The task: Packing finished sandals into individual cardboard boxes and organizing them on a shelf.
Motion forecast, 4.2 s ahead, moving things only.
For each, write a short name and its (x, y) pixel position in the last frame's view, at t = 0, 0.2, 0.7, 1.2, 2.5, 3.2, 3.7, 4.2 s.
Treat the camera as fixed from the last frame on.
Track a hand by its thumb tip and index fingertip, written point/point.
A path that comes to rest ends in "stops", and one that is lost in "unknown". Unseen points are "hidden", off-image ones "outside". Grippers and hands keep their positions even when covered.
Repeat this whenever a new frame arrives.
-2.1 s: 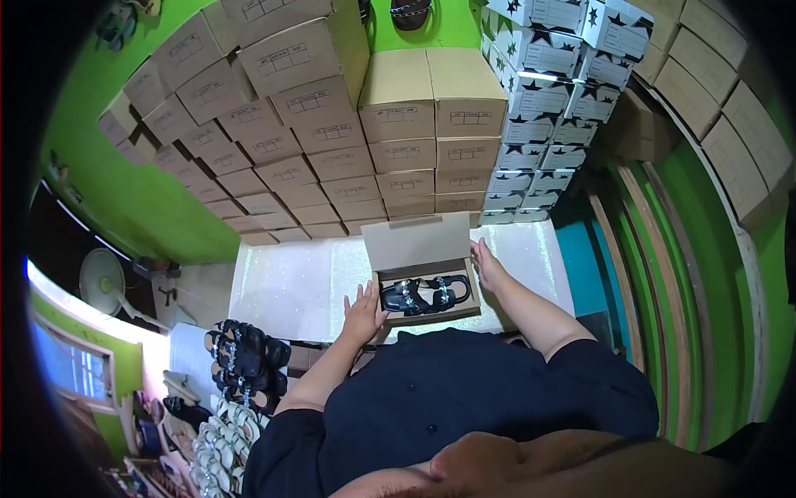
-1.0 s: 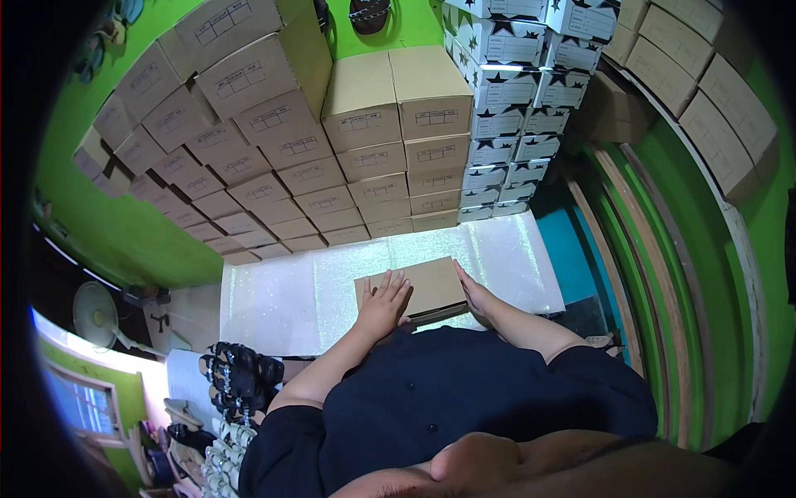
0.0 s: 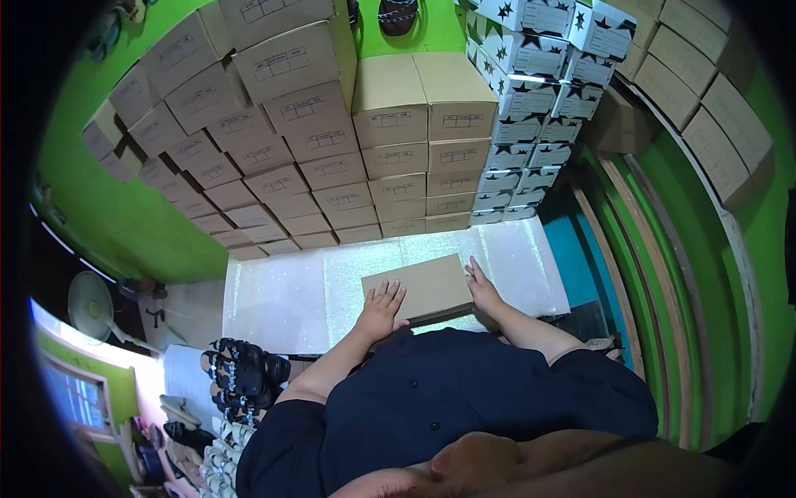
brown cardboard shoebox: (418, 289) (419, 290) (400, 287) (355, 297) (543, 240) (640, 158) (638, 159) (629, 158)
left hand: (407, 324)/(403, 289) (407, 322)/(402, 289) (373, 316)/(372, 285) (357, 322)/(334, 282) (472, 286)/(479, 227) (482, 262)/(478, 218) (460, 279)/(452, 237) (452, 283)/(444, 242)
right hand: (466, 279)/(469, 258) (483, 289)/(471, 263) (460, 306)/(432, 272) (379, 331)/(360, 282) (553, 281)/(571, 236) (626, 185)/(648, 167) (604, 180)/(626, 155) (607, 176)/(633, 156)

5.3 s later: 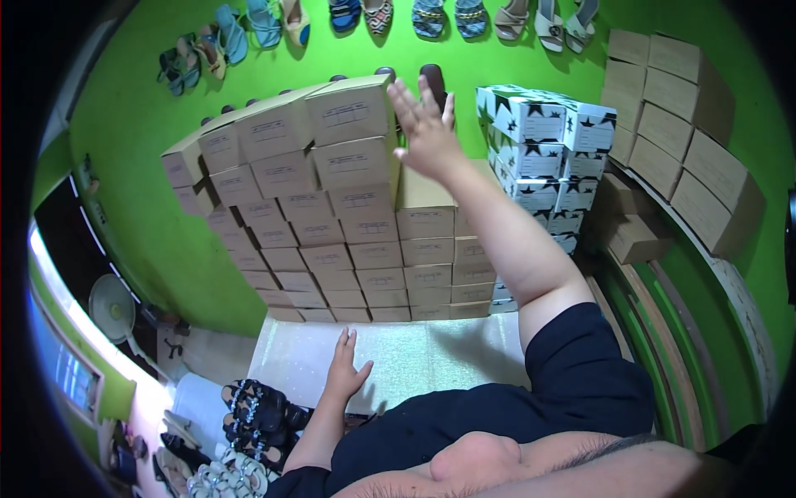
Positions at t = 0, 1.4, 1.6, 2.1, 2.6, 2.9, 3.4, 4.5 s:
brown cardboard shoebox: (351, 110) (380, 323) (396, 322) (424, 356) (427, 357) (426, 358) (427, 350) (425, 360)
left hand: (371, 366)/(352, 331) (317, 342)/(311, 310) (356, 344)/(344, 329) (401, 395)/(378, 366) (403, 372)/(395, 352) (418, 380)/(409, 348) (397, 327)/(392, 303) (387, 379)/(378, 354)
right hand: (396, 151)/(388, 90) (467, 326)/(446, 283) (466, 319)/(448, 278) (460, 341)/(462, 328) (445, 385)/(437, 367) (448, 392)/(439, 381) (452, 393)/(439, 378) (473, 362)/(471, 348)

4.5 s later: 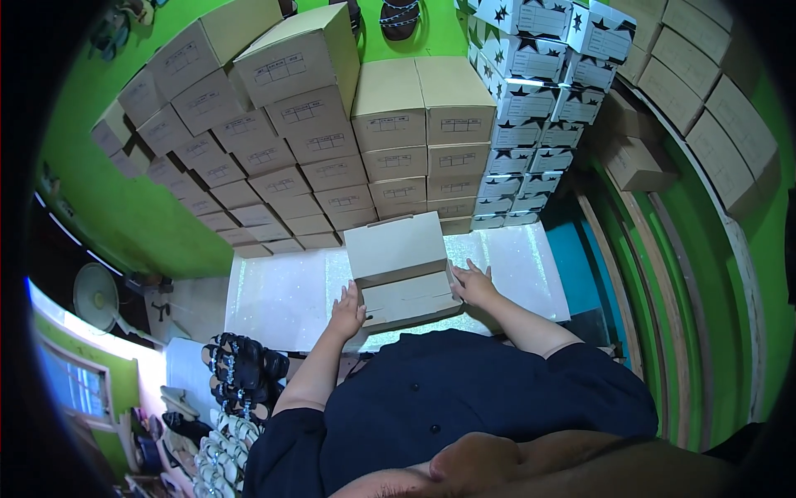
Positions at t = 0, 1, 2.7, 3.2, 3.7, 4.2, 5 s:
pair of black studded sandals: (244, 352) (244, 352) (245, 352) (243, 353) (254, 344) (317, 320) (312, 324)
left hand: (363, 309)/(352, 282) (384, 328)/(388, 315) (215, 348)/(197, 341) (217, 347)/(206, 352) (224, 323)/(211, 327) (299, 301)/(281, 298) (288, 336)/(287, 311)
right hand: (455, 286)/(452, 269) (447, 315)/(443, 308) (280, 380)/(257, 351) (276, 393)/(249, 356) (297, 364)/(267, 328) (345, 345)/(331, 308) (336, 327)/(317, 299)

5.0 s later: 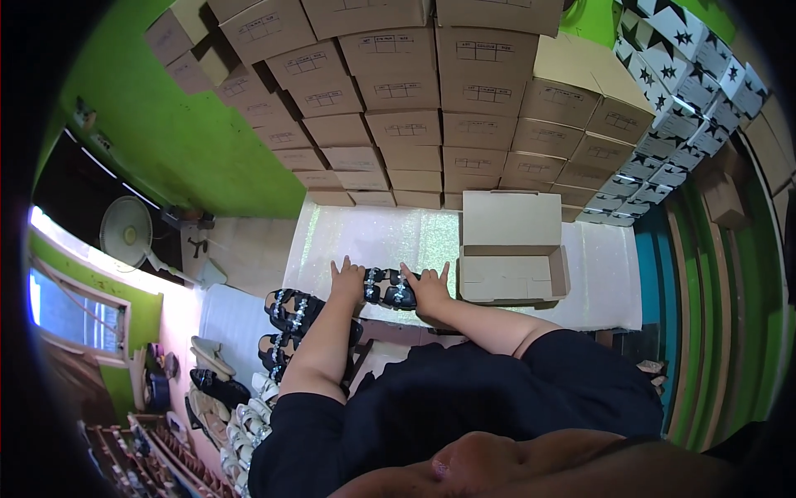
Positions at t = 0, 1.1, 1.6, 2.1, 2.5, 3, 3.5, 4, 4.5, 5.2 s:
pair of black studded sandals: (389, 289) (512, 273) (502, 280) (500, 275) (500, 276) (500, 281) (507, 276) (515, 275) stops
left hand: (359, 298)/(362, 270) (480, 293)/(477, 262) (475, 289)/(468, 271) (492, 291)/(497, 277) (483, 282)/(484, 280) (484, 283)/(485, 284) (467, 277)/(460, 238) (473, 301)/(467, 258) unknown
right hand: (422, 297)/(406, 264) (546, 292)/(532, 245) (536, 278)/(519, 254) (520, 287)/(505, 274) (521, 286)/(518, 278) (515, 291)/(513, 284) (536, 279)/(537, 261) (547, 301)/(558, 267) (550, 283)/(556, 258) (578, 244)/(558, 237)

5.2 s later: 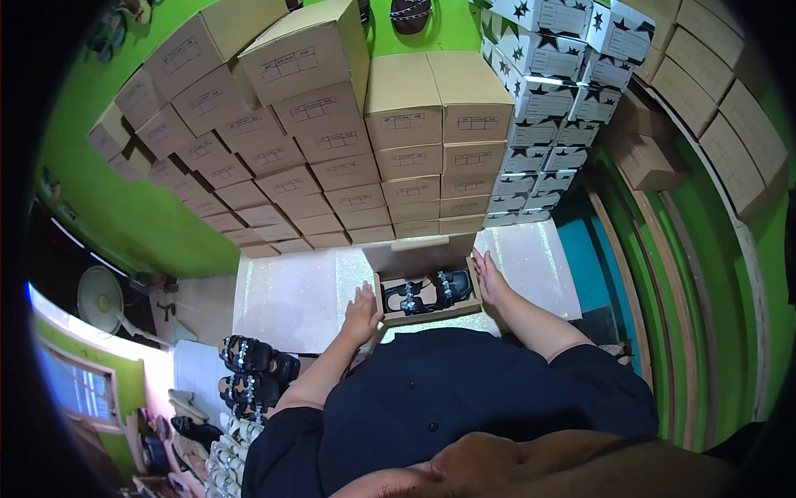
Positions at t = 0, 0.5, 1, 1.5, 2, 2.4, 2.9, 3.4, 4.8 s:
brown cardboard shoebox: (425, 284) (433, 288) (429, 289) (427, 288) (407, 288) (366, 297) (381, 304) (590, 237) (656, 148)
left hand: (382, 312)/(369, 285) (407, 302)/(395, 261) (420, 319)/(415, 283) (414, 318)/(409, 282) (384, 311)/(380, 283) (375, 332)/(350, 290) (369, 333)/(353, 288) (425, 287)/(418, 243) (462, 275)/(452, 236)
right hand: (487, 250)/(468, 248) (484, 266)/(471, 261) (480, 270)/(471, 263) (482, 301)/(480, 266) (461, 304)/(432, 264) (399, 325)/(380, 272) (421, 317)/(405, 273) (592, 283)/(619, 238) (631, 149)/(666, 141)

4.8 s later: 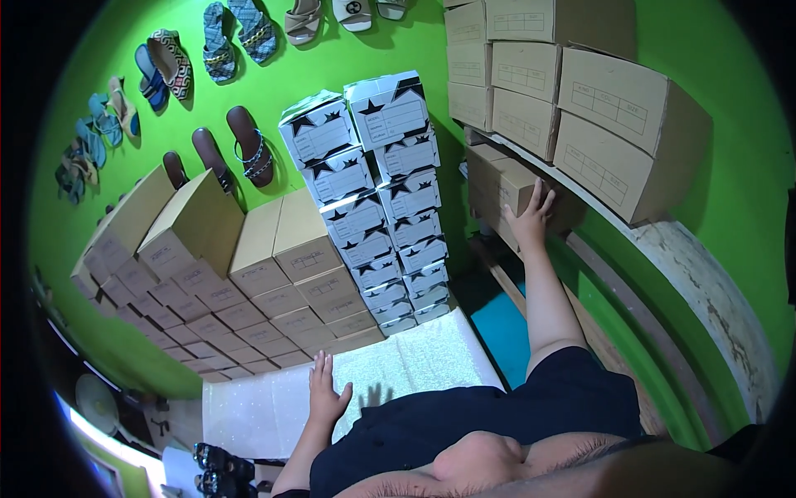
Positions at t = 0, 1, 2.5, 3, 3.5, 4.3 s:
brown cardboard shoebox: (189, 230) (189, 230) (238, 288) (319, 362) (360, 386) (361, 386)
left hand: (349, 387)/(328, 356) (323, 400)/(299, 370) (235, 397)/(208, 370) (283, 398)/(269, 374) (337, 428)/(318, 396) (357, 410)/(338, 376)
right hand: (506, 208)/(541, 179) (422, 247)/(432, 220) (299, 333)/(259, 292) (382, 359)/(355, 326) (398, 384)/(395, 356) (387, 420)/(378, 406)

